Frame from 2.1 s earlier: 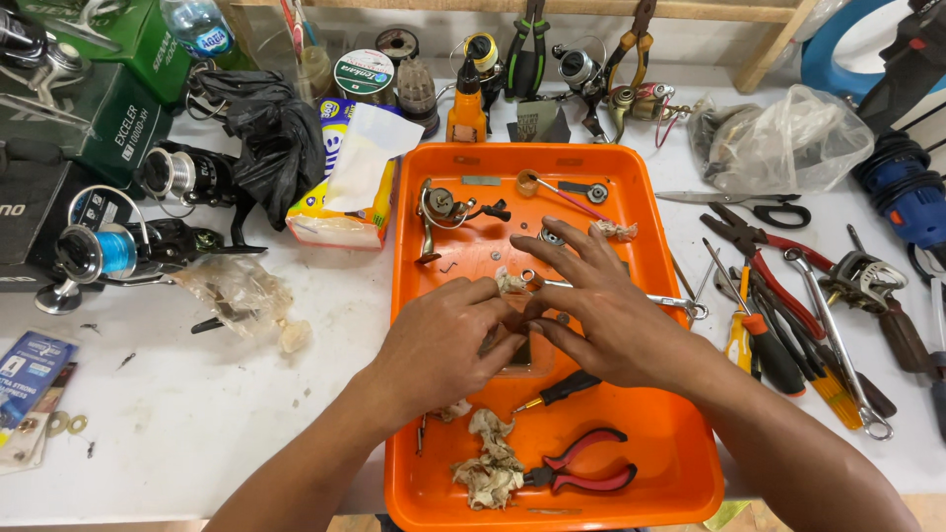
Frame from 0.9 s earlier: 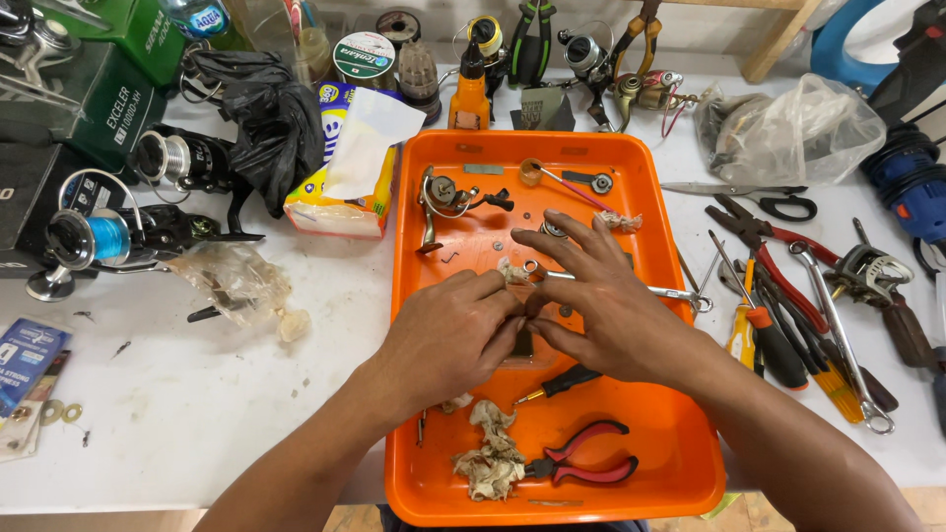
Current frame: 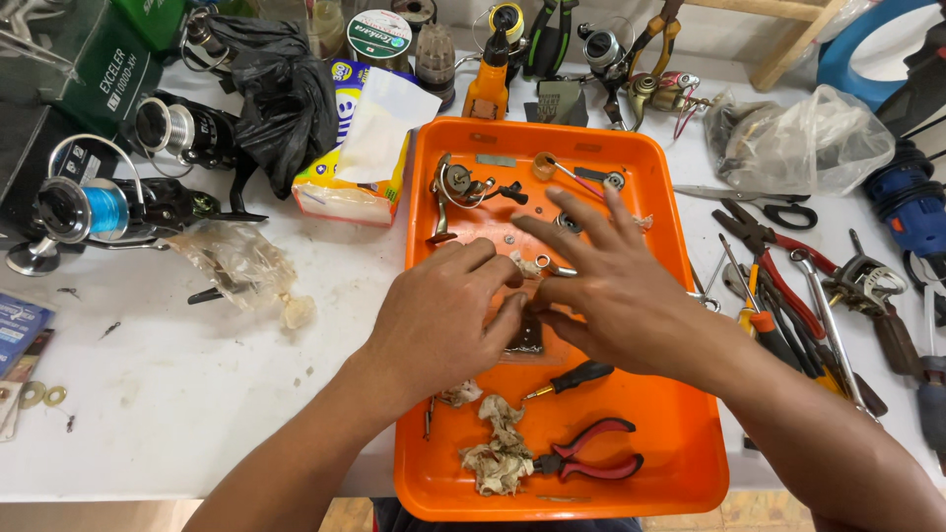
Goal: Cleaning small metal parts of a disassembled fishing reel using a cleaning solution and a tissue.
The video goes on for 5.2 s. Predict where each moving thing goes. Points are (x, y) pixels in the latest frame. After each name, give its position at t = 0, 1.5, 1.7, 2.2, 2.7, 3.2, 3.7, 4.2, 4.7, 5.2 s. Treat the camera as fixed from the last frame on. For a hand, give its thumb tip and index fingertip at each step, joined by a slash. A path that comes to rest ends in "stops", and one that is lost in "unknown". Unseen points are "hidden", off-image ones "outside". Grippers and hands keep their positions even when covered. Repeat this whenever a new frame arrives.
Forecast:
crumpled stained white tissue: hidden (521, 271) (540, 278) (557, 284) (565, 280) (567, 286) (572, 285) (572, 289) stops
small metal reel part: hidden hidden (564, 305) (579, 285) hidden hidden hidden hidden hidden hidden
left hand: (521, 294)/(508, 286) (507, 292)/(552, 221) (524, 292)/(553, 212) (561, 297)/(554, 224) (536, 289)/(544, 239) (565, 298)/(559, 266) (567, 304)/(571, 269) (549, 290)/(559, 268) (558, 293)/(566, 282) (560, 294)/(562, 286)
right hand: (534, 314)/(536, 305) (567, 312)/(567, 306) (573, 314)/(565, 309) (591, 288)/(590, 286) (592, 288)/(596, 275) (592, 291)/(587, 285) (584, 288)/(579, 279) (575, 305)/(575, 268) (579, 309)/(580, 270) (584, 298)/(580, 262)

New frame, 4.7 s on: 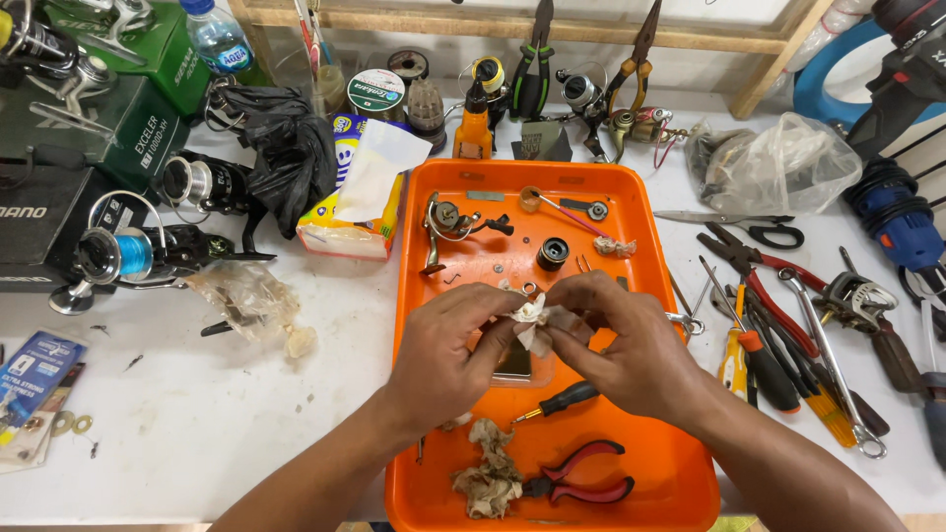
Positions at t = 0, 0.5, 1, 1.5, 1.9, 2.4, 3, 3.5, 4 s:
left hand: (523, 316)/(530, 306) (525, 317)/(528, 310) (541, 329)/(531, 308) (543, 327)/(535, 322) (529, 325)/(529, 303) (534, 335)/(532, 304) (526, 343)/(523, 321) (517, 324)/(516, 320) (538, 334)/(544, 316)
right hand: (551, 332)/(548, 295) (553, 321)/(548, 288) (557, 330)/(553, 308) (553, 335)/(544, 331) (568, 316)/(559, 310) (552, 318)/(548, 301) (561, 324)/(557, 313) (560, 331)/(543, 309) (545, 329)/(547, 313)

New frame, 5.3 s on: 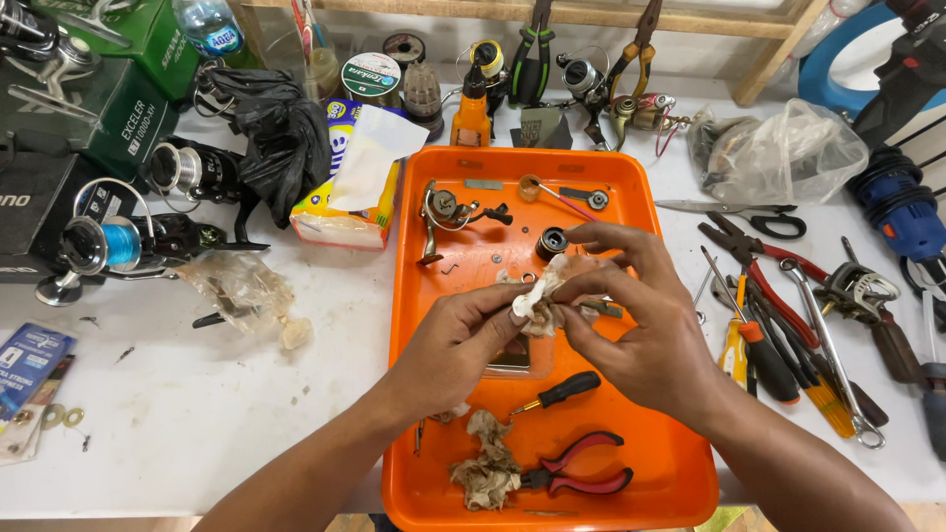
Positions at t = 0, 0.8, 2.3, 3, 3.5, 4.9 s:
crumpled stained white tissue: (541, 297) (537, 303) (508, 310) (525, 299) (504, 294) (432, 310)
left hand: (528, 313)/(557, 290) (533, 327)/(505, 298) (506, 297)/(498, 279) (529, 330)/(543, 251) (501, 299)/(504, 285) (468, 299)/(451, 299)
right hand: (564, 307)/(559, 301) (558, 309)/(563, 304) (598, 330)/(597, 330) (559, 306)/(553, 299) (509, 336)/(509, 285) (563, 325)/(549, 307)

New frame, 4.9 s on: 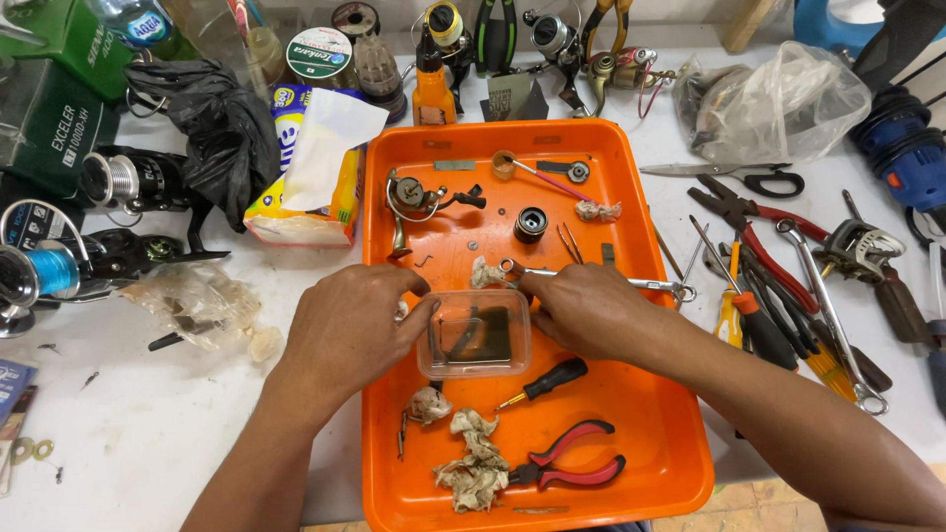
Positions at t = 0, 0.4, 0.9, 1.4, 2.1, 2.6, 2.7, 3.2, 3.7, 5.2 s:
crumpled stained white tissue: (401, 310) (401, 309) (363, 299) (398, 311) (428, 316) (426, 317) (427, 317) (429, 318) (459, 352) (456, 355)
small clear plastic tub of cleaning solution: (475, 332) (474, 334) (453, 315) (473, 332) (477, 344) (476, 342) (475, 341) (472, 343) (479, 349) (479, 349)
left hand: (437, 297)/(422, 296) (428, 297)/(420, 301) (398, 290)/(394, 288) (426, 299)/(420, 303) (451, 303)/(443, 302) (448, 305)/(442, 298) (445, 307)/(442, 300) (445, 307)/(442, 298) (493, 344)/(484, 334) (488, 342)/(486, 332)
right hand: (545, 312)/(530, 294) (548, 312)/(542, 304) (548, 307)/(548, 308) (569, 279)/(574, 281) (502, 337)/(507, 331) (502, 349)/(503, 336) (508, 345)/(508, 330) (521, 342)/(521, 328) (506, 332)/(513, 329) (502, 344)/(505, 338)

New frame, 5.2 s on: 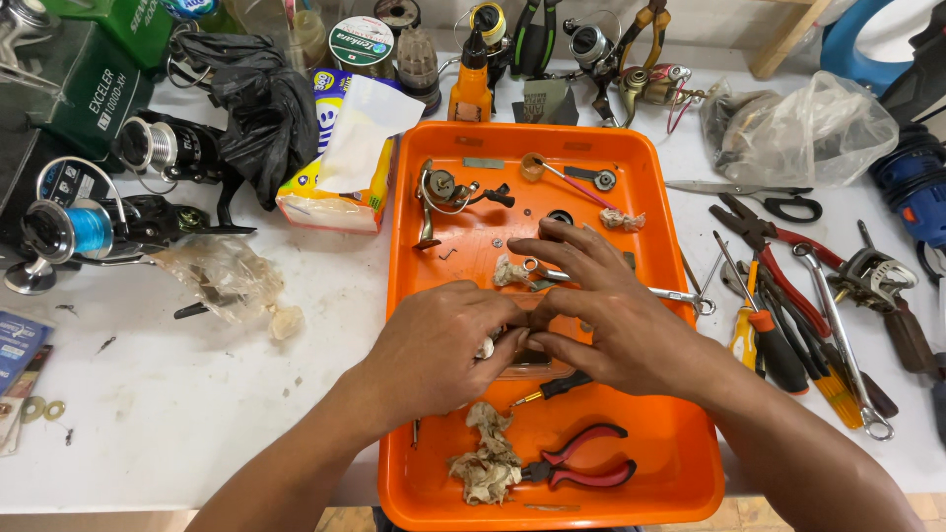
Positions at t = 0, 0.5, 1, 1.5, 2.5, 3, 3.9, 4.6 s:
crumpled stained white tissue: (485, 347) (483, 347) (477, 342) (478, 345) (484, 299) (476, 282) (429, 265) (340, 343)
left hand: (519, 336)/(516, 327) (513, 336)/(511, 329) (507, 332)/(524, 308) (504, 337)/(485, 328) (480, 307)/(490, 296) (478, 297)/(488, 265) (437, 277)/(414, 269) (352, 358)/(339, 327)
right hand: (534, 340)/(535, 334) (546, 342)/(543, 342) (530, 334)/(544, 326) (536, 338)/(514, 317) (544, 336)/(547, 332) (538, 340)/(541, 333) (536, 343)/(540, 327) (535, 334)/(527, 320)

